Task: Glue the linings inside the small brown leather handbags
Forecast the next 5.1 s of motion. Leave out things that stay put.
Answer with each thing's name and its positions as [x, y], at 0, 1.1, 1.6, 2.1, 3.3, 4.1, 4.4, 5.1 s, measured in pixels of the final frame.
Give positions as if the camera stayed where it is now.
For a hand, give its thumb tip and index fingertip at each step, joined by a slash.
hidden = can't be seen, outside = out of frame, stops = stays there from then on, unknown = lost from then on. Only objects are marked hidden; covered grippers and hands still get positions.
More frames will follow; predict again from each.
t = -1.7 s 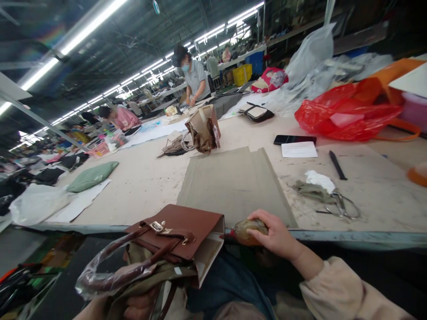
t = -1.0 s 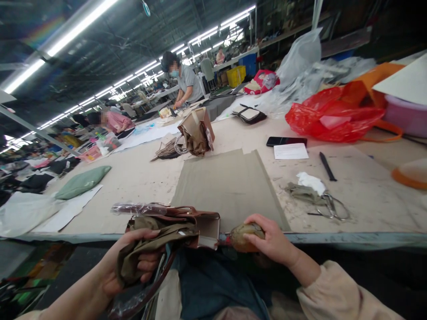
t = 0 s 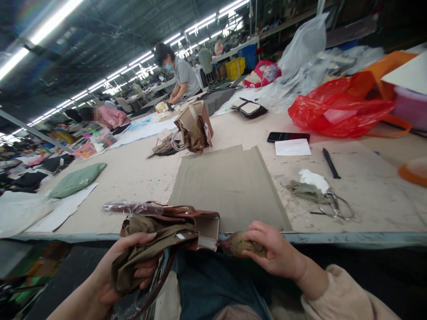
small brown leather handbag with olive lining: [171, 234] [171, 234] [171, 232] [174, 228] [184, 213] stops
glue squeeze bottle with red nozzle: [246, 244] [245, 246] [245, 239] [246, 230] [246, 223] [246, 221] [244, 237] [246, 223]
left hand: [156, 235]/[144, 255] [156, 236]/[145, 257] [158, 235]/[148, 254] [161, 226]/[155, 242] [171, 207]/[170, 216] [172, 208]/[173, 214] [171, 207]/[171, 214] [174, 203]/[174, 209]
right hand: [244, 252]/[244, 244] [245, 256]/[243, 246] [245, 247]/[243, 237] [247, 237]/[245, 228] [247, 223]/[247, 217] [247, 222]/[248, 215] [245, 235]/[244, 228] [246, 227]/[245, 221]

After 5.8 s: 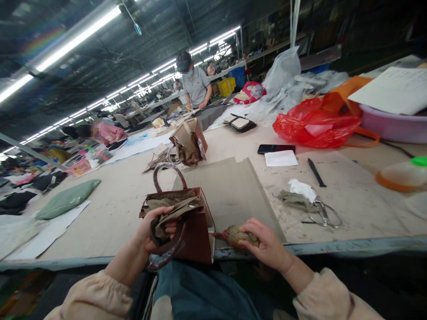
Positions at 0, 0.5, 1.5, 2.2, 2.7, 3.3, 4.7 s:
small brown leather handbag with olive lining: [182, 224] [184, 227] [186, 225] [187, 224] [188, 225] [184, 227] [172, 237]
left hand: [174, 210]/[175, 216] [178, 208]/[182, 217] [181, 205]/[184, 214] [181, 205]/[182, 212] [182, 206]/[185, 212] [174, 213]/[174, 220] [156, 230]/[146, 250]
right hand: [241, 241]/[240, 235] [241, 239]/[241, 232] [243, 238]/[242, 230] [242, 242]/[240, 235] [241, 239]/[239, 232] [243, 234]/[243, 229] [249, 233]/[250, 228]

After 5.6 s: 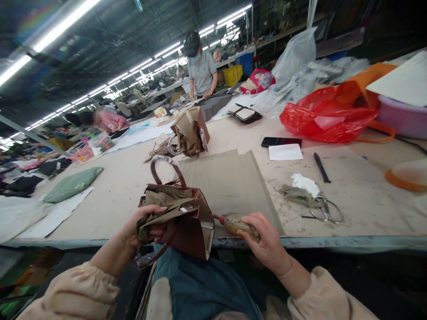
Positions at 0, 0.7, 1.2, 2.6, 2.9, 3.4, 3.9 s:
glue squeeze bottle with red nozzle: [240, 226] [239, 232] [240, 223] [241, 225] [241, 212] [242, 212] [245, 207]
left hand: [166, 210]/[162, 221] [174, 204]/[171, 212] [175, 203]/[174, 212] stops
right hand: [242, 230]/[241, 221] [242, 233]/[241, 227] [243, 226]/[243, 219] [240, 224]/[240, 218] [243, 214]/[243, 208] [243, 214]/[245, 208] [245, 211]/[249, 203]

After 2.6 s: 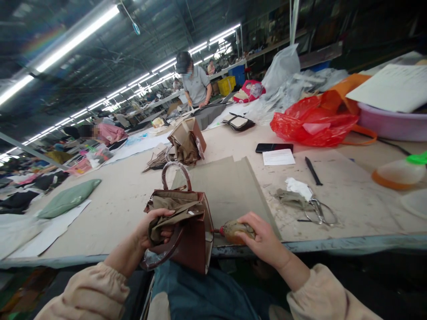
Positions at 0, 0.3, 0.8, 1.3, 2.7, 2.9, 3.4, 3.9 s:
glue squeeze bottle with red nozzle: [238, 232] [238, 219] [239, 219] [240, 213] [241, 212] [240, 209] [243, 218] [238, 211]
right hand: [238, 231]/[237, 225] [239, 220]/[240, 214] [239, 220]/[241, 214] [241, 218]/[244, 210] [241, 214]/[244, 207] [242, 212]/[244, 204] [242, 218]/[244, 210] [239, 211]/[242, 205]

